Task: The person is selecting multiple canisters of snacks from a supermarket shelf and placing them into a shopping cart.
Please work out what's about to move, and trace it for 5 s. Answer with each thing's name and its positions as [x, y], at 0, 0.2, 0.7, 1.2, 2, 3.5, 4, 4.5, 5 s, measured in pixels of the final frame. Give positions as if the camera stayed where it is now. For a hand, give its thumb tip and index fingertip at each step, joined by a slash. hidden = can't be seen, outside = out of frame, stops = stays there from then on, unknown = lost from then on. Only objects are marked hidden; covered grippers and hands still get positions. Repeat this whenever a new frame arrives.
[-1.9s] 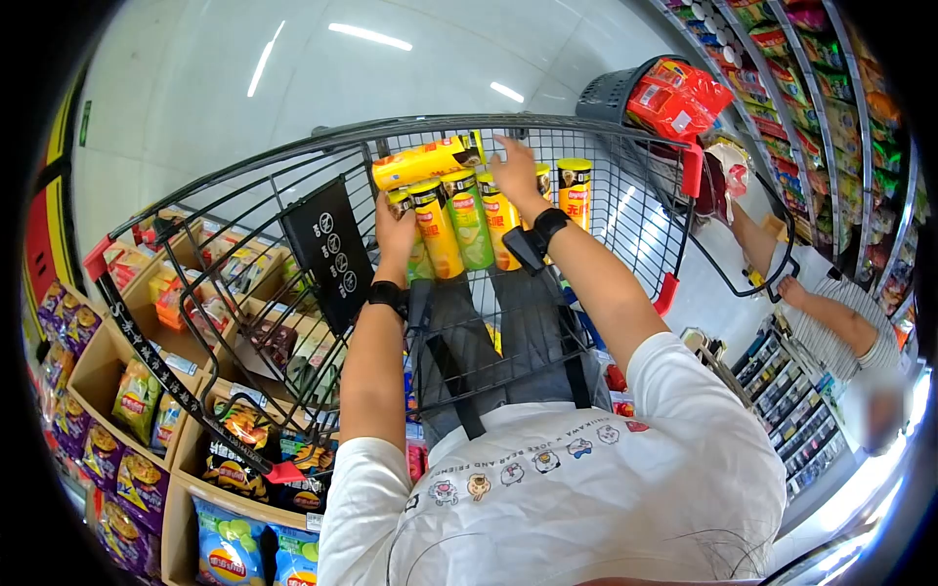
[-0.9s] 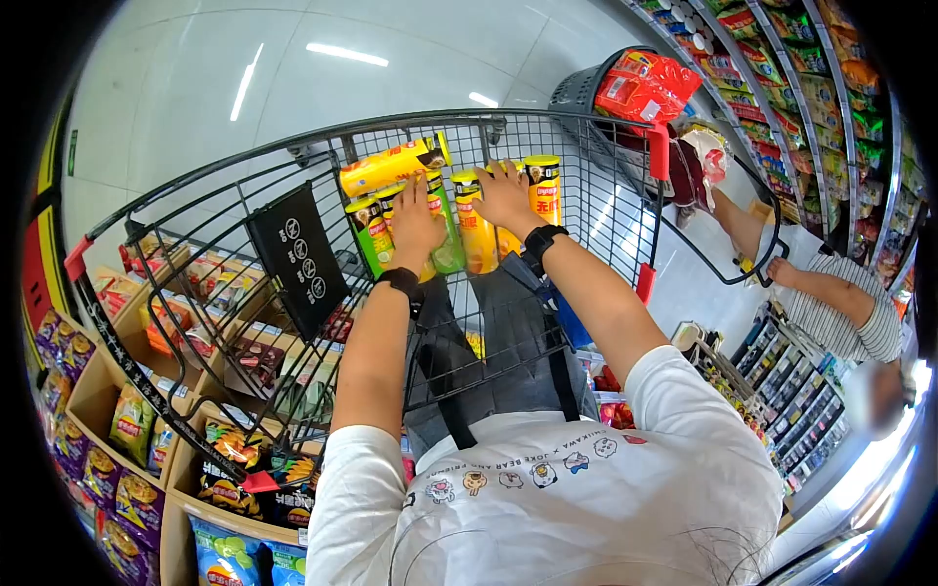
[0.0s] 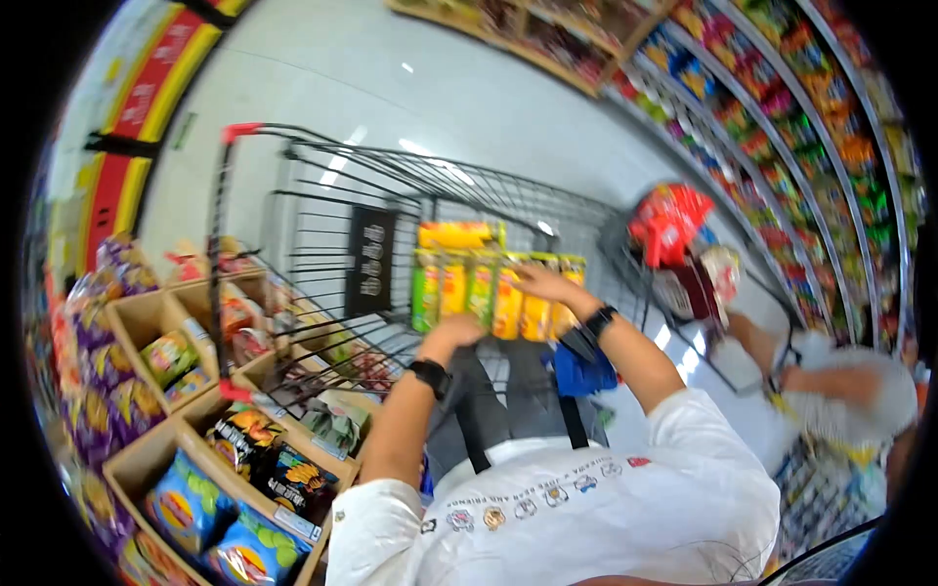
yellow chip canister: hidden hidden outside outside outside [431, 460] [511, 306] [469, 278] [508, 238]
left hand: [489, 332]/[476, 325] [483, 341]/[469, 326] [485, 399]/[456, 366] [420, 500]/[402, 493] outside [487, 498]/[412, 501] [525, 374]/[490, 313] [441, 333]/[441, 269] [468, 215]/[460, 198]
right hand: [510, 287]/[509, 271] [531, 334]/[529, 316] [521, 365]/[519, 347] [454, 333]/[455, 321] [440, 566]/[421, 564] [441, 486]/[421, 461] [511, 286]/[500, 277] [489, 252]/[475, 249] [572, 241]/[556, 241]

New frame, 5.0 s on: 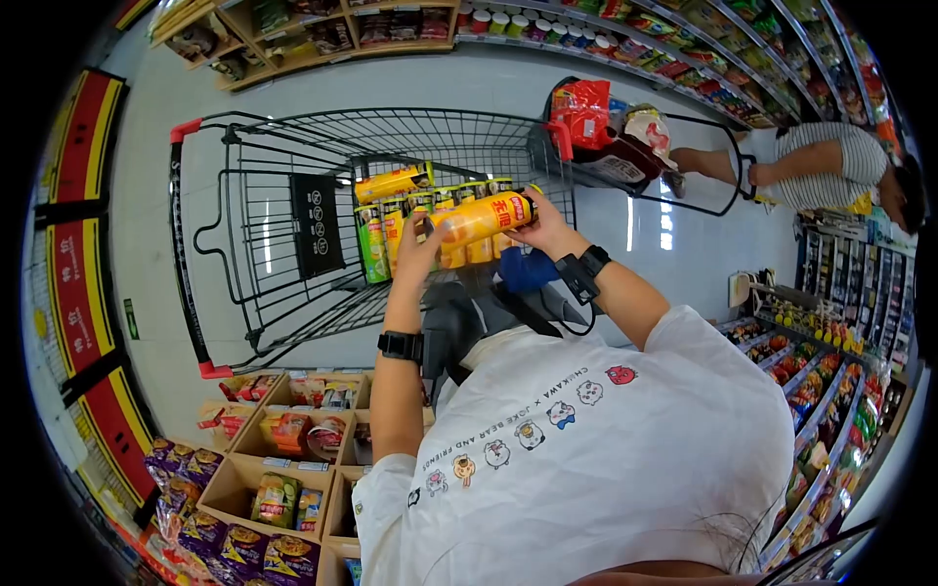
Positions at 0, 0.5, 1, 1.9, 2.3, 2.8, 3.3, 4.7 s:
yellow chip canister: [482, 218] [477, 152] [437, 149] stops
green chip canister: [609, 540] [609, 540] [609, 540] [609, 540] hidden hidden hidden [540, 532]
left hand: [445, 223]/[426, 212] [445, 159]/[438, 169] [463, 182]/[457, 183] [475, 359]/[461, 354] [524, 497]/[512, 498] [628, 533]/[636, 537] [626, 539]/[631, 549] [563, 544]/[555, 575]
right hand: [527, 189]/[515, 195] [516, 144]/[513, 151] [496, 161]/[508, 161] [498, 239]/[477, 225] [534, 491]/[517, 492] [618, 537]/[615, 542] [621, 527]/[617, 536] [568, 525]/[552, 539]

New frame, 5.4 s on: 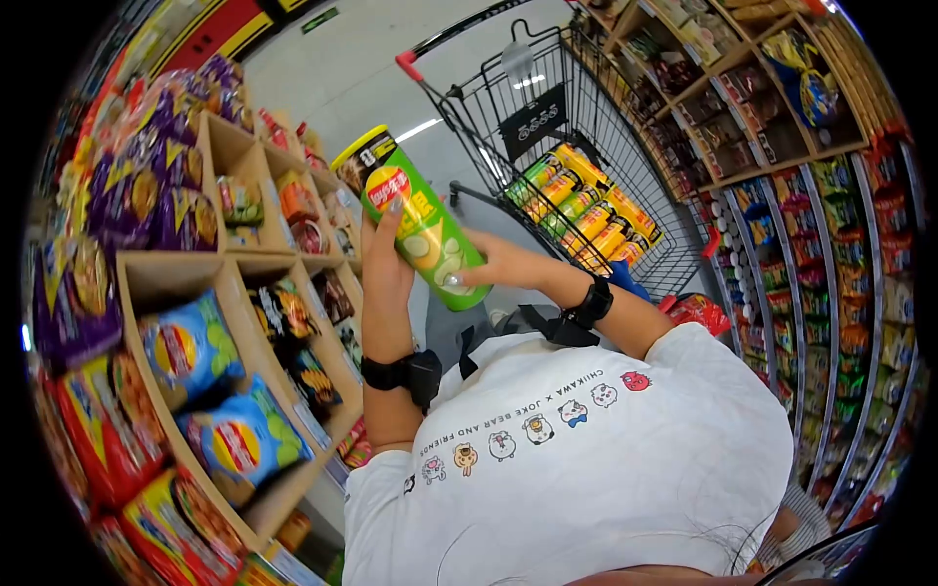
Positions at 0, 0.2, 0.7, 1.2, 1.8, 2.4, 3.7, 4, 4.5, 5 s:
green chip canister: [413, 220] [407, 166] [457, 121] [541, 136] [599, 136] [607, 127] [566, 132] [575, 140] [569, 150] [566, 160]
blue cloth: [626, 278] [626, 278] [626, 278] [626, 278] hidden hidden [596, 156] [592, 183] [644, 256] [614, 277]
left hand: [390, 204]/[389, 175] [367, 130]/[348, 125] [453, 78]/[472, 91] [580, 88]/[573, 108] [607, 93]/[596, 111] [619, 81]/[624, 95] [555, 101]/[570, 109] [559, 95]/[572, 104] [583, 134]/[598, 149] [578, 146]/[593, 153]
right hand: [450, 278]/[433, 244] [418, 194]/[414, 196] [482, 96]/[438, 114] [592, 119]/[547, 138] [642, 117]/[607, 96] [646, 111]/[605, 100] [616, 176]/[612, 121] [632, 201]/[622, 158] [655, 267]/[669, 257] [635, 280]/[647, 265]

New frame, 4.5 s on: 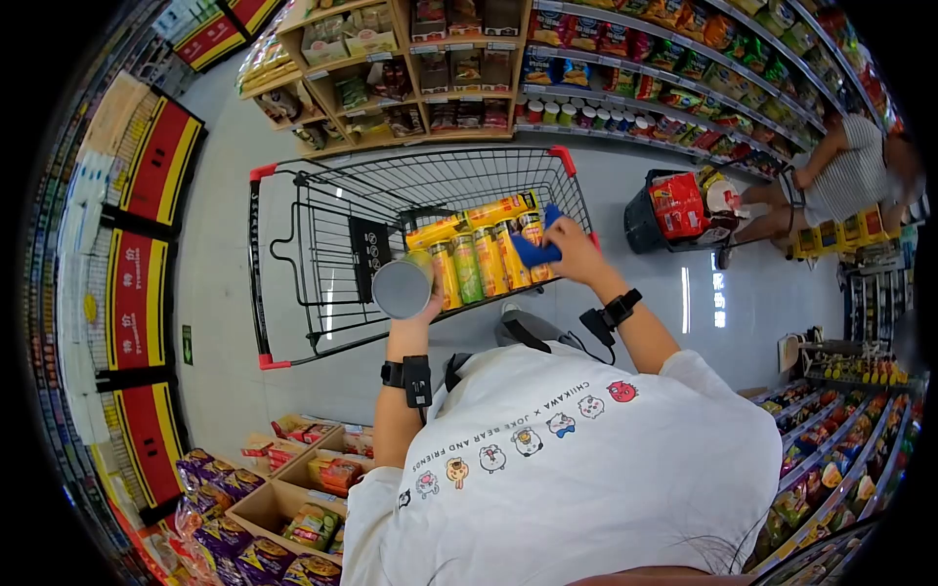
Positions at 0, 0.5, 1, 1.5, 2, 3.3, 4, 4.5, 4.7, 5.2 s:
green chip canister: [406, 283] [417, 283] [426, 278] [488, 277] [466, 283] [440, 303] [464, 308] [456, 297] [436, 277] [429, 288]
blue cloth: [538, 243] [543, 272] [549, 273] [562, 289] [562, 289] [562, 289] [562, 289] [562, 289] [562, 289] [532, 284]
left hand: [398, 266]/[418, 256] [407, 270]/[419, 258] [443, 270]/[434, 256] [440, 231]/[443, 233] [447, 254]/[442, 255] [403, 271]/[410, 275] [428, 274]/[416, 279] [419, 270]/[421, 279] [412, 250]/[417, 252] [513, 323]/[513, 317]
right hand: [550, 262]/[548, 244] [552, 276]/[546, 256] [573, 308]/[560, 300] [504, 238]/[492, 253] [450, 269]/[447, 272] [421, 284]/[430, 278] [418, 272]/[426, 271] [425, 276]/[432, 277] [433, 259]/[441, 261] [541, 291]/[540, 284]

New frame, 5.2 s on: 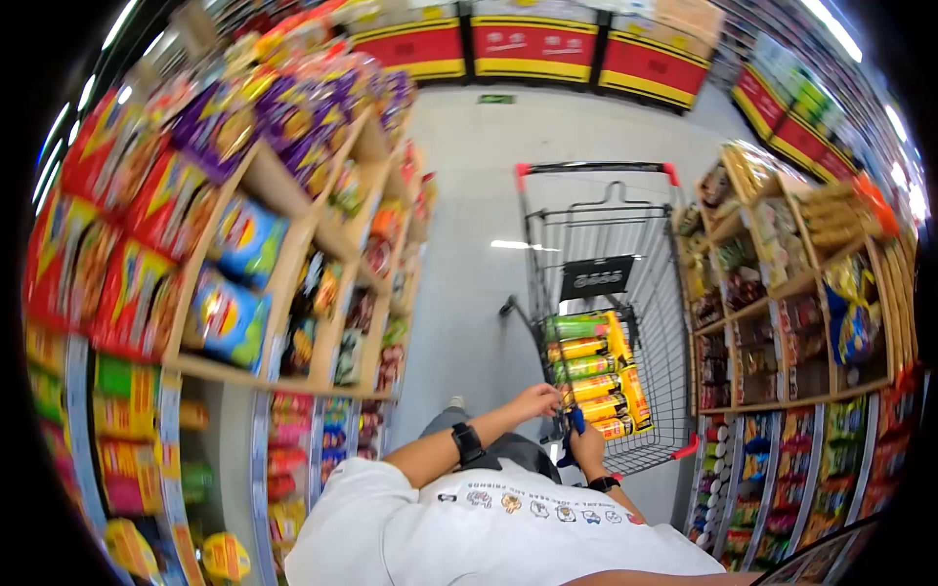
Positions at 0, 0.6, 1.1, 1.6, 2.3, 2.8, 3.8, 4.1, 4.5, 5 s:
green chip canister: [196, 481] [196, 481] hidden hidden hidden [224, 504] [445, 452] [445, 434] [438, 443] [478, 478]
blue cloth: [573, 425] [565, 443] [538, 466] [543, 485] stops
left hand: [558, 395]/[560, 397] [393, 453]/[400, 446] [351, 520]/[356, 513] [255, 531]/[249, 522] [191, 503]/[191, 496] [237, 528]/[201, 511] [395, 457]/[456, 481] [409, 426]/[462, 449] [393, 445]/[447, 462] [449, 480]/[480, 495]
right hand: [574, 429]/[579, 428] [555, 441]/[561, 438] [529, 467]/[541, 462] [306, 510]/[294, 492] [198, 485]/[187, 477] [239, 526]/[226, 499] [470, 433]/[445, 422] [476, 401]/[452, 403] [474, 414]/[439, 410] [513, 476]/[485, 459]

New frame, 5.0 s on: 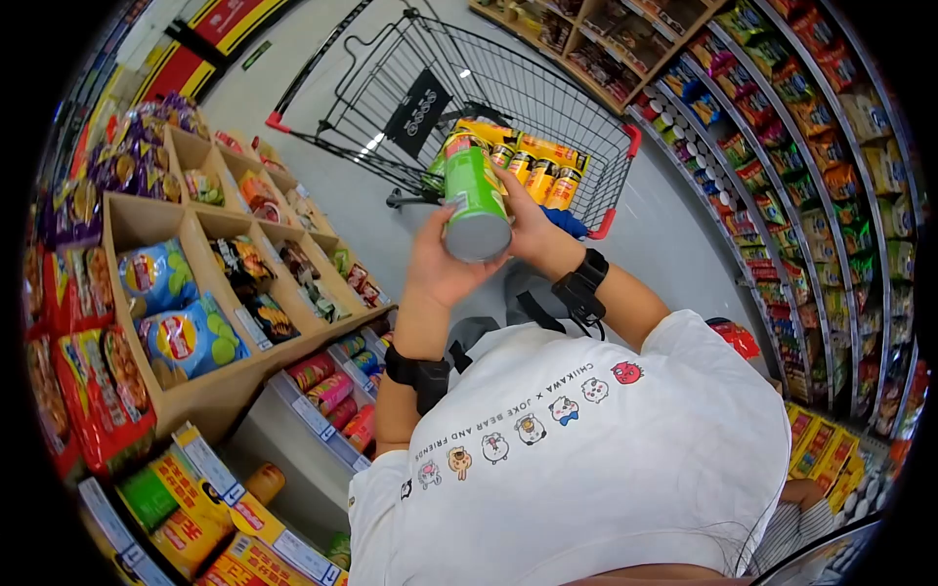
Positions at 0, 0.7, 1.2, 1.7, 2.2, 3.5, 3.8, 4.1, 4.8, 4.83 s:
green chip canister: [473, 198] [559, 119] [522, 134] [467, 143] [466, 132] hidden hidden hidden hidden hidden
left hand: [445, 204]/[489, 203] [567, 167]/[538, 121] [516, 155]/[501, 133] [454, 159]/[453, 157] [462, 157]/[456, 167] [399, 577]/outside outside outside outside outside
right hand: [497, 165]/[463, 183] [556, 117]/[543, 120] [518, 137]/[514, 146] [466, 159]/[470, 165] [522, 172]/[528, 179] [338, 449]/[310, 451] [281, 550]/[253, 567] [265, 569]/[224, 570] [267, 567]/[216, 555] [269, 566]/[217, 553]

